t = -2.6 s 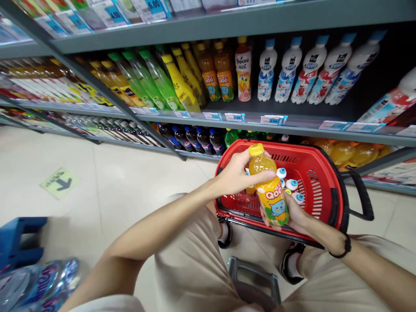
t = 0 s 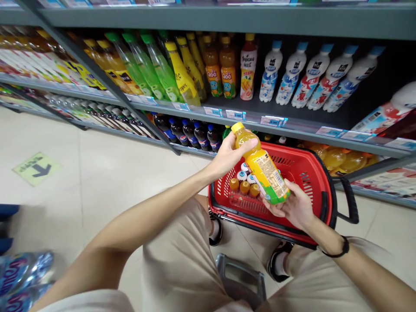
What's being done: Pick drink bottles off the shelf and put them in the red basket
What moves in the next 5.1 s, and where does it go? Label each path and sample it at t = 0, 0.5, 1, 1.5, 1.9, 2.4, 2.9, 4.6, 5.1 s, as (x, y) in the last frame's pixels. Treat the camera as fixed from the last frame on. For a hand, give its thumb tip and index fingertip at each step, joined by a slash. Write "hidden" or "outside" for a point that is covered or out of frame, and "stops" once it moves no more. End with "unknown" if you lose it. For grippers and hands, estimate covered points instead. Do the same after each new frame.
orange Qoo juice bottle: (262, 166) (260, 167) (253, 169) (251, 175) (250, 175) (250, 173) (253, 193) (230, 194) (230, 194)
left hand: (259, 140)/(252, 135) (259, 142)/(252, 137) (259, 145)/(253, 139) (261, 149)/(256, 144) (260, 149)/(256, 144) (256, 141)/(257, 146) (261, 189)/(245, 187) (236, 154)/(235, 154) unknown
right hand: (282, 179)/(263, 193) (278, 181)/(263, 195) (269, 193)/(260, 203) (263, 202)/(254, 204) (264, 201)/(254, 206) (254, 203)/(255, 193) (271, 210)/(271, 201) (283, 208)/(279, 208) (278, 206)/(276, 206)

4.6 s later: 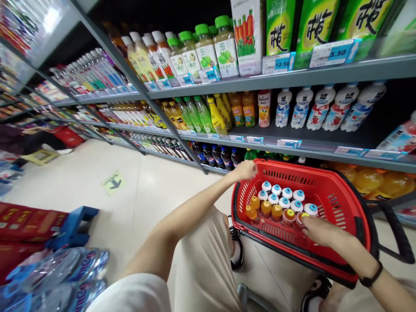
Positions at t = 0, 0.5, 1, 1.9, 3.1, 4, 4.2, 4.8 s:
yellow Schweppes bottle: (217, 117) (217, 117) (225, 118) (279, 190) (275, 189) stops
right hand: (306, 230)/(303, 230) (300, 226)/(299, 227) (297, 225)/(296, 227) (289, 192)/(273, 207) (289, 197)/(277, 212) stops

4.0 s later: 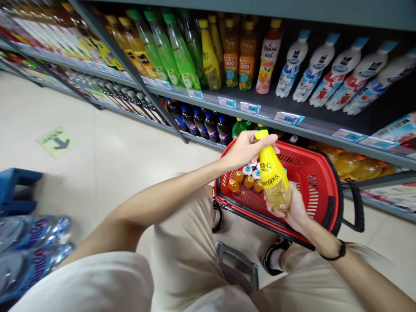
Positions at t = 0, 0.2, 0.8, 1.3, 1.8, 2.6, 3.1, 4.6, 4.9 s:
yellow Schweppes bottle: (274, 173) (272, 174) (273, 174) (267, 167) (267, 167) (281, 155) (269, 157) (266, 158) (262, 160)
left hand: (282, 135)/(276, 151) (280, 134)/(275, 150) (280, 133)/(273, 148) (271, 116)/(266, 137) (265, 112)/(262, 131) (241, 98)/(279, 110) (231, 94)/(271, 109) (234, 95)/(249, 119) (232, 95)/(245, 121)
right hand: (280, 180)/(266, 195) (279, 181)/(267, 192) (280, 180)/(266, 195) (282, 177)/(263, 192) (284, 185)/(268, 203) (290, 181)/(313, 165) (293, 174)/(279, 181) (288, 181)/(277, 182) (287, 179)/(275, 189)

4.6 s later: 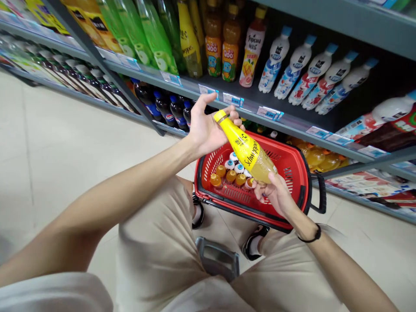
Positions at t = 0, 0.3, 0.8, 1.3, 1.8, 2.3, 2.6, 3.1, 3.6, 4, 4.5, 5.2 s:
left hand: (215, 83)/(231, 110) (213, 83)/(227, 112) (215, 87)/(225, 112) (217, 94)/(222, 110) (216, 94)/(221, 107) (216, 94)/(221, 108) (217, 94)/(221, 110) (215, 93)/(219, 108) stops
right hand: (267, 172)/(257, 175) (266, 171)/(256, 181) (266, 173)/(253, 177) (260, 173)/(254, 172) (266, 170)/(251, 173) (258, 177)/(254, 175) (269, 167)/(252, 178) (258, 176)/(252, 177) (264, 170)/(251, 178) (265, 170)/(249, 178) (256, 177)/(252, 173) (261, 172)/(252, 175)

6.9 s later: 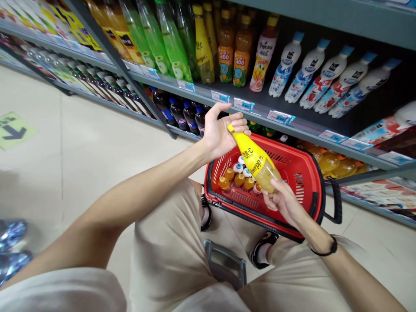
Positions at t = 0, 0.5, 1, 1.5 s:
right hand: (269, 179)/(263, 184) (278, 172)/(264, 185) (279, 171)/(262, 190) (266, 182)/(262, 182)

